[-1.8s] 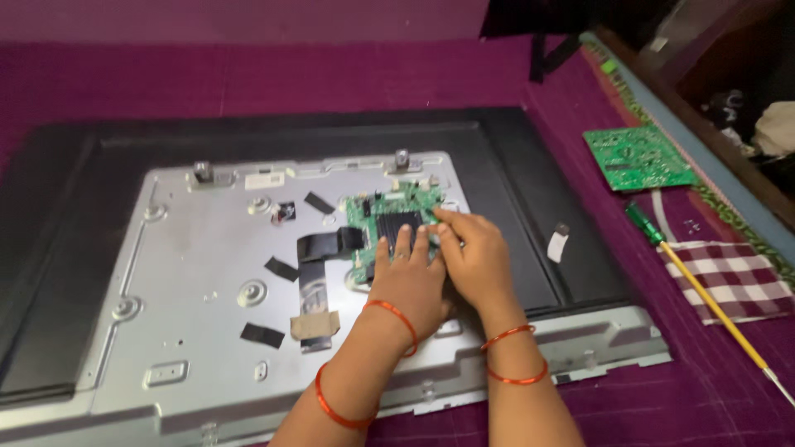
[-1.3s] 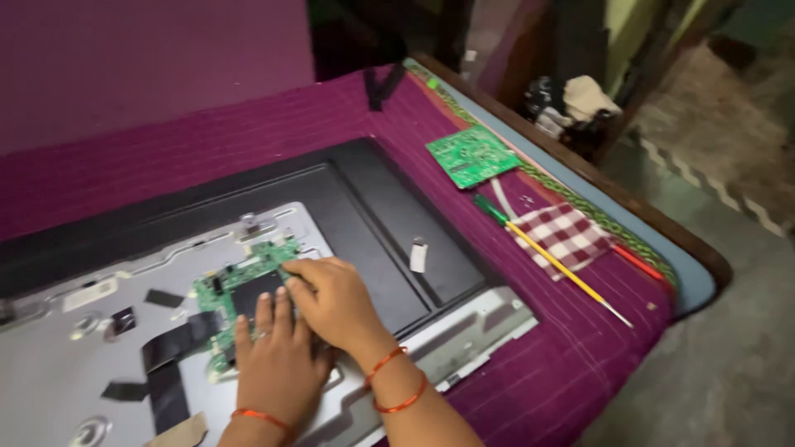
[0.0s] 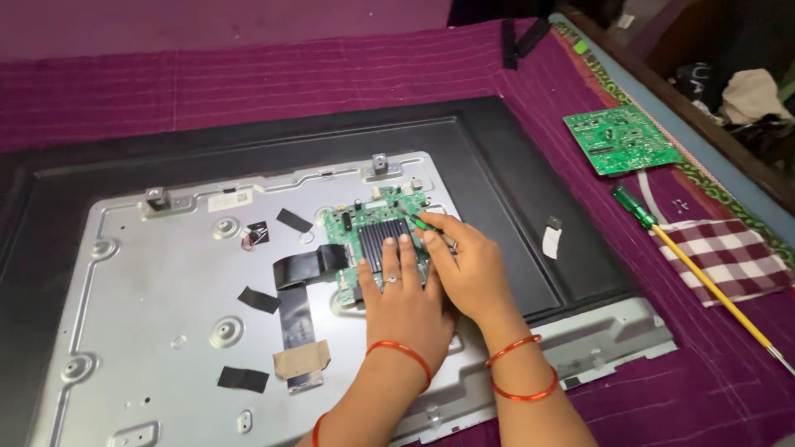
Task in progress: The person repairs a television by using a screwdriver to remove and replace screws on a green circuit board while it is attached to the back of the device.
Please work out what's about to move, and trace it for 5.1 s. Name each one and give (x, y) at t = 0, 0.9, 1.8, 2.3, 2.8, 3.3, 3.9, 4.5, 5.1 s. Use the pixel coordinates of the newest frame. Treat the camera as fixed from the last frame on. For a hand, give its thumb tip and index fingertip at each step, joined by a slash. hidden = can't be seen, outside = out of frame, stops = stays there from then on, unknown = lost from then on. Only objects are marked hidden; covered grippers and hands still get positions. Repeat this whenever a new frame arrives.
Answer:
green-handled metal pry tool: (426, 227) (418, 229) (419, 228) (419, 229) (421, 229) (419, 228) (417, 231) (421, 226) (410, 231)

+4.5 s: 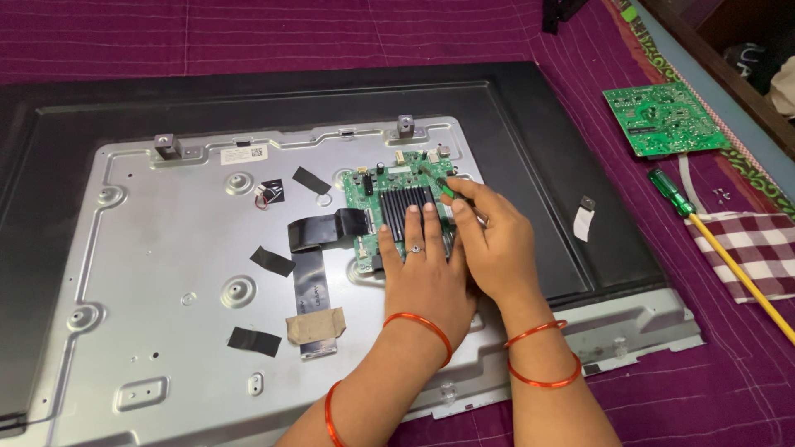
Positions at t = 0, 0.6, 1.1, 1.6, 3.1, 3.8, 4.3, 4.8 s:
green-handled metal pry tool: (453, 196) (440, 201) (440, 200) (439, 200) (471, 194) (504, 213) (482, 214) (449, 237)
left hand: (468, 279)/(456, 210) (465, 286)/(451, 213) (462, 289)/(448, 217) (463, 289)/(447, 214) (465, 297)/(461, 226) (500, 317)/(474, 251) (442, 323)/(429, 254) (380, 309)/(351, 239)
right hand: (457, 203)/(451, 183) (448, 208)/(440, 184) (447, 207)/(440, 185) (447, 208)/(439, 185) (465, 201)/(466, 182) (488, 209)/(497, 202) (472, 215)/(478, 204) (435, 243)/(433, 229)

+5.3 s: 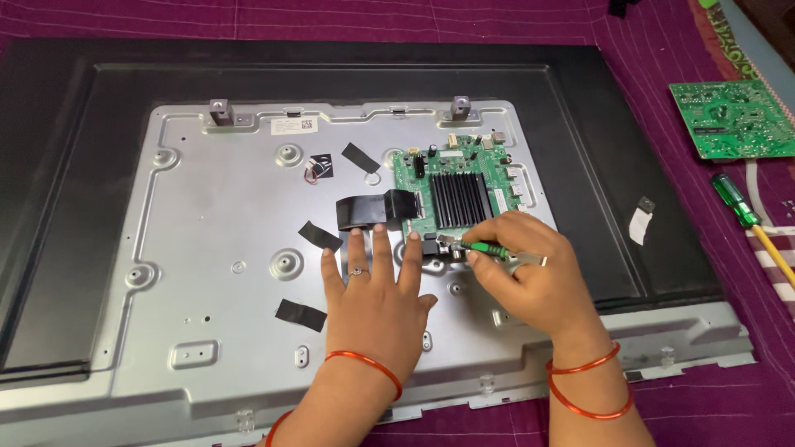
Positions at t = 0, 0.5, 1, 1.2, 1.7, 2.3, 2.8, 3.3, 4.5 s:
green-handled metal pry tool: (492, 251) (488, 253) (480, 250) (484, 247) (508, 234) (478, 242) (466, 242) stops
left hand: (425, 299)/(412, 231) (426, 298)/(413, 231) (426, 298)/(412, 229) (426, 298)/(411, 230) (429, 309)/(408, 235) (436, 312)/(407, 245) (438, 311)/(409, 246) (437, 313)/(408, 246) (442, 317)/(412, 250)
right hand: (474, 256)/(471, 241) (469, 259)/(464, 244) (470, 260)/(455, 242) (475, 255)/(460, 238) (490, 240)/(485, 226) (460, 247)/(458, 228) (452, 248)/(449, 230) stops

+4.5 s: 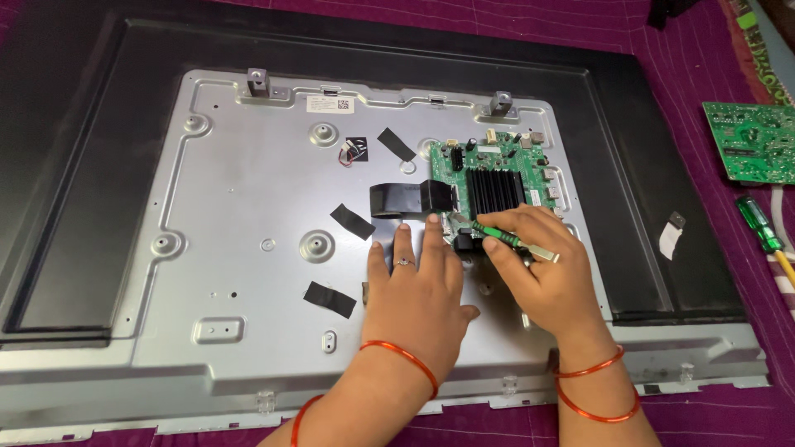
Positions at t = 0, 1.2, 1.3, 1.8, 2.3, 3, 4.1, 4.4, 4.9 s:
left hand: (470, 313)/(444, 243) (471, 309)/(446, 260) (470, 310)/(446, 262) (468, 308)/(446, 265) (468, 308)/(448, 267) (472, 307)/(451, 267) (482, 303)/(460, 277) stops
right hand: (489, 241)/(485, 222) (490, 242)/(487, 223) (493, 240)/(489, 222) (492, 239)/(489, 219) (496, 227)/(499, 202) (487, 226)/(488, 202) (498, 232)/(496, 209) (487, 232)/(488, 206) (490, 233)/(490, 210)

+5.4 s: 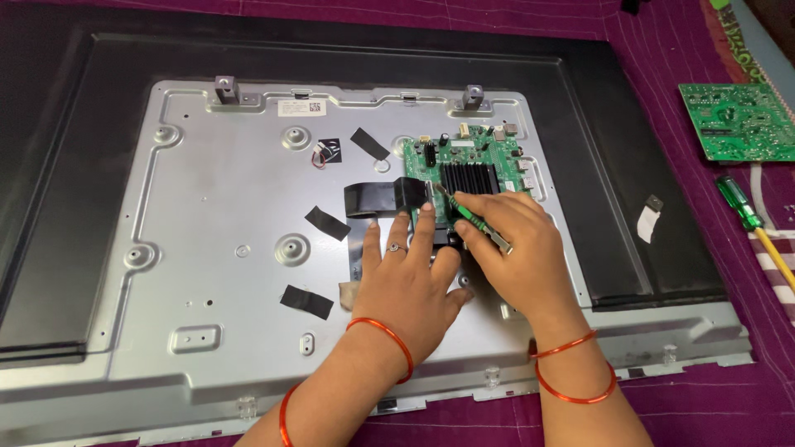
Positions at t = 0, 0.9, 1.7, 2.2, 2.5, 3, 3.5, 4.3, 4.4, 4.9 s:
green-handled metal pry tool: (475, 221) (485, 222) (475, 217) (477, 219) (497, 227) (484, 224) (499, 228) (477, 218) stops
right hand: (459, 226)/(460, 199) (472, 225)/(470, 206) (463, 223)/(463, 199) (463, 222)/(465, 199) (474, 225)/(473, 208) (468, 225)/(468, 203) (478, 226)/(476, 210) (464, 222)/(464, 199) (468, 226)/(467, 205) (471, 227)/(471, 208)

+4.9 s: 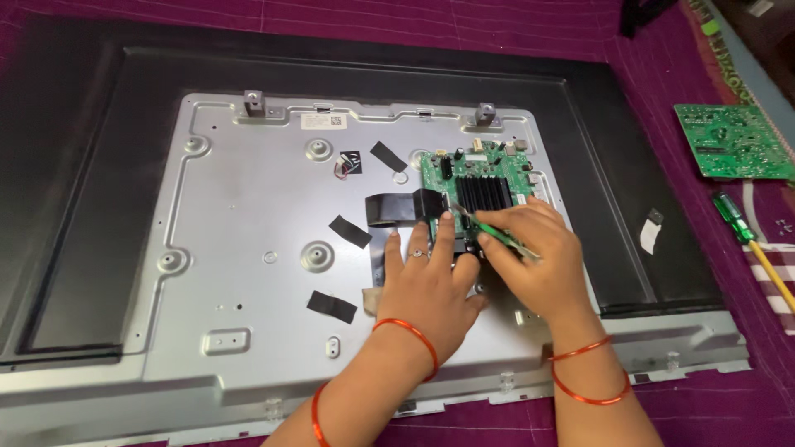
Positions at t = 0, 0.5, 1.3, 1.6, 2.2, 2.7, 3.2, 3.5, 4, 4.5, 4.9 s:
green-handled metal pry tool: (494, 233) (488, 173) (486, 198) (486, 200) (481, 203) (482, 203) (482, 203) (491, 198) (483, 201) stops
right hand: (487, 238)/(486, 220) (476, 177)/(475, 167) (474, 202)/(471, 188) stops

